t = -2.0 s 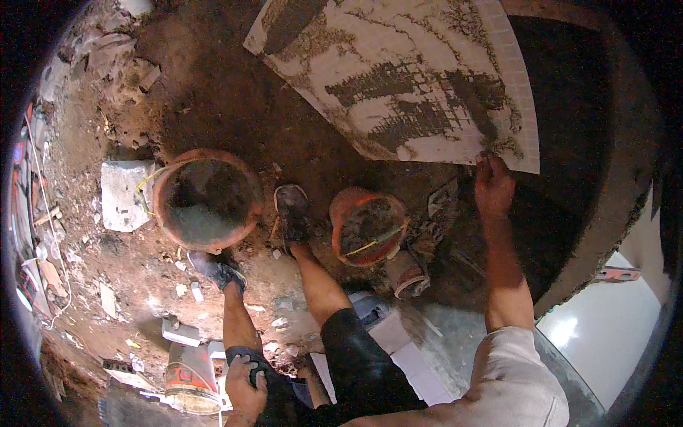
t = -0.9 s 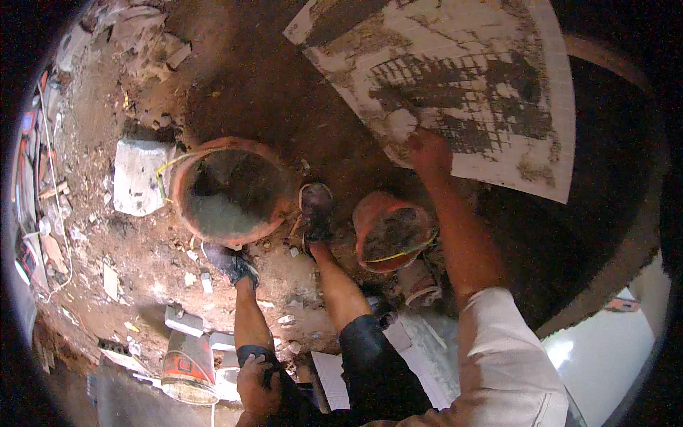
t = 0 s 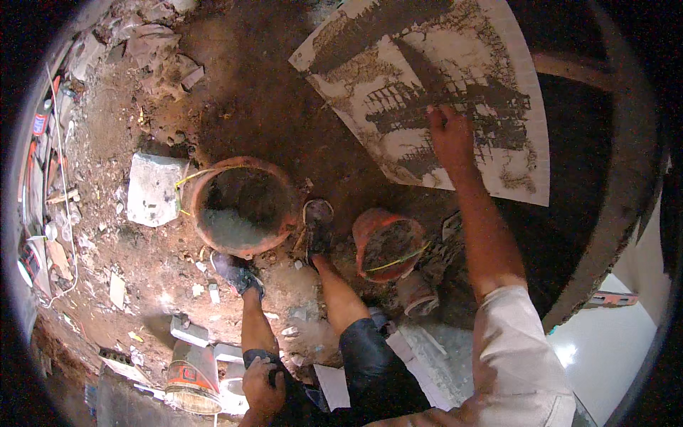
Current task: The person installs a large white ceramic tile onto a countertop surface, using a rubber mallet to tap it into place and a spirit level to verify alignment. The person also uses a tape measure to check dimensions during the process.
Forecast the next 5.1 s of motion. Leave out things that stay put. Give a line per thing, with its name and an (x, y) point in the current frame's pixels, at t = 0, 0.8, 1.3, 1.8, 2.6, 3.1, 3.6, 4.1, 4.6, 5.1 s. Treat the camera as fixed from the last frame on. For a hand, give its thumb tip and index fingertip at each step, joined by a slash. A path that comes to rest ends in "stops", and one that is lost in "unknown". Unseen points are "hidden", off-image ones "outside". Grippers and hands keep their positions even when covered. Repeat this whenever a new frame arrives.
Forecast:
large white ceramic tile: (438, 91) (438, 91) (438, 91) (433, 87) (339, 178) (238, 335) hidden hidden (586, 346) (609, 252)
trowel with wooden handle: (427, 83) (367, 169) (251, 226) stops
left hand: (281, 375)/(273, 368) (277, 378)/(269, 368) (225, 305)/(218, 295) outside (212, 54)/(205, 60) (77, 352)/(75, 344) unknown
right hand: (436, 113)/(443, 114) (372, 192)/(383, 186) (407, 213)/(413, 202) (490, 189)/(479, 184) (427, 220)/(418, 219) (375, 334)/(371, 333) unknown

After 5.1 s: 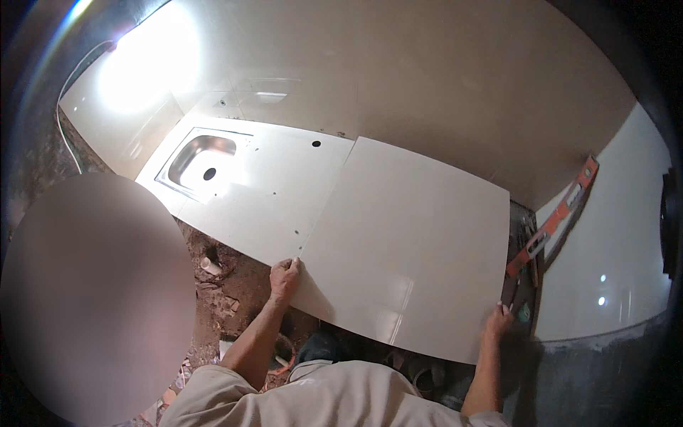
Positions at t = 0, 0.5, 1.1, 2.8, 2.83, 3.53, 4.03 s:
large white ceramic tile: (408, 246) (400, 233) (404, 234) (407, 243) (407, 244) (386, 233) (393, 228)
left hand: (295, 259)/(296, 264) (301, 242)/(301, 252) (304, 244)/(304, 252) (321, 284)/(327, 291) (321, 284)/(326, 291) (315, 289)/(320, 295) (300, 311)/(302, 316)
right hand: (499, 302)/(495, 307) (493, 282)/(490, 286) (491, 278)/(490, 283) (493, 271)/(493, 278) (493, 271)/(492, 278) (445, 190)/(463, 173) (390, 213)/(393, 212)

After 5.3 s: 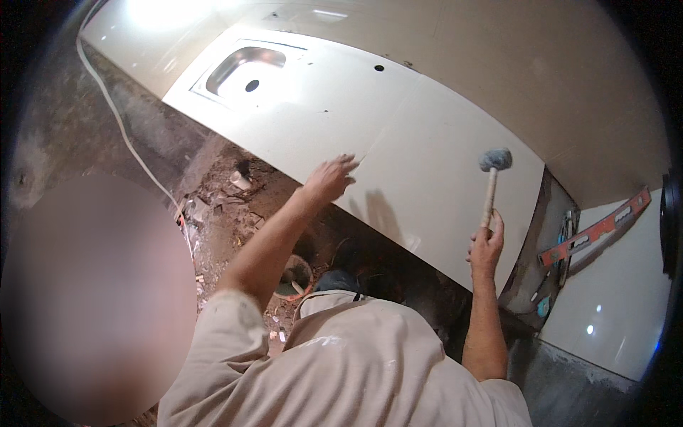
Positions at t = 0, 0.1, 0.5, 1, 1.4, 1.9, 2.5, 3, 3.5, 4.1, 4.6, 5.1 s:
rubber mallet with wooden handle: (491, 187) (478, 183) (462, 162) (458, 114) (446, 106) (440, 110) (454, 155) (469, 184) (551, 213) (526, 164) (452, 111) (443, 83)
left hand: (352, 186)/(357, 165) (362, 172)/(373, 145) (368, 169)/(397, 132) (370, 163)/(387, 141) (369, 165)/(387, 138) (375, 161)/(387, 145) (391, 167)/(399, 148) (423, 157)/(404, 128) (422, 150)/(398, 122) (425, 151)/(397, 123) unknown
right hand: (487, 222)/(490, 211) (477, 218)/(482, 206) (459, 198)/(467, 184) (454, 143)/(464, 131) (446, 139)/(454, 128) (439, 146)/(446, 131) (449, 187)/(458, 170) (463, 205)/(471, 198) (544, 215)/(542, 214) (514, 189)/(525, 179) (455, 137)/(461, 120) (445, 114)/(449, 99)

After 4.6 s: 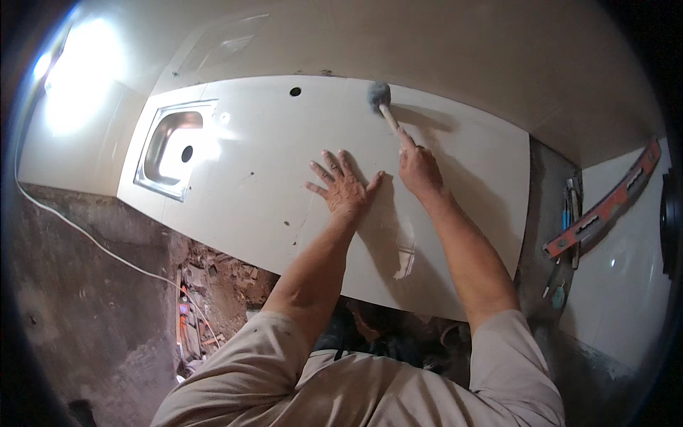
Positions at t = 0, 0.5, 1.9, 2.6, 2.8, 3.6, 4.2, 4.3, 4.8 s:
rubber mallet with wooden handle: (390, 117) (370, 85) (386, 219) (424, 99) (396, 105) (466, 310) (466, 352) (468, 348) (473, 357)
right hand: (404, 148)/(407, 122) (383, 122)/(384, 99) (395, 270)/(396, 245) (413, 161)/(425, 132) (405, 162)/(408, 133) (446, 348)/(447, 338) (462, 359)/(454, 358) (462, 357)/(455, 357) (471, 362)/(463, 358)

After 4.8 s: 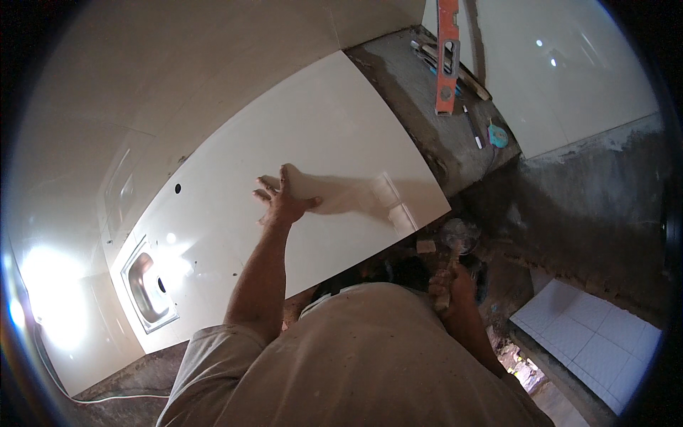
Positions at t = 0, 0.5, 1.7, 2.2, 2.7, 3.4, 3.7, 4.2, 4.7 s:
rubber mallet with wooden handle: (454, 254) (423, 122) (337, 152) (270, 176) (276, 216) (275, 200) (243, 136) (239, 173) (297, 218)
right hand: (454, 259)/(444, 262) (417, 138)/(415, 141) (357, 181)/(356, 158) (300, 201)/(295, 177) (312, 238)/(301, 216) (302, 217)/(298, 196) (272, 171)/(267, 151) (278, 198)/(261, 179) (328, 244)/(322, 224)

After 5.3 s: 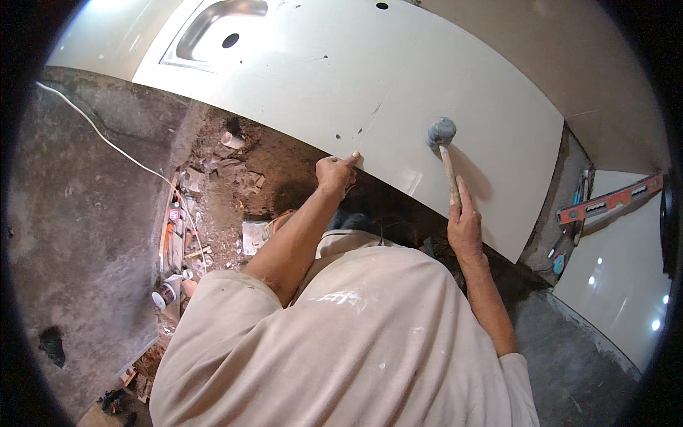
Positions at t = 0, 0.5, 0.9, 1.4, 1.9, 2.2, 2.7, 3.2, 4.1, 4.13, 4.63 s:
rubber mallet with wooden handle: (446, 158) (444, 142) (430, 130) (446, 121) (468, 81) (462, 75) (508, 121) (516, 130) (515, 177) (515, 185) (506, 186)
left hand: (358, 154)/(353, 166) (357, 153)/(351, 165) (354, 152)/(346, 168) (382, 106)/(402, 75) (377, 107)/(395, 78) (378, 103)/(396, 76) (372, 102)/(395, 69) (383, 101)/(395, 69) (385, 83)/(393, 66) (380, 86)/(392, 65) (373, 96)/(395, 66)
right hand: (455, 197)/(462, 177) (448, 189)/(451, 165) (442, 178)/(445, 156) (449, 158)/(455, 144) (467, 115)/(476, 100) (461, 112)/(469, 98) (492, 139)/(504, 138) (495, 147)/(510, 142) (496, 206)/(511, 196) (494, 217)/(509, 206) (485, 218)/(501, 207)

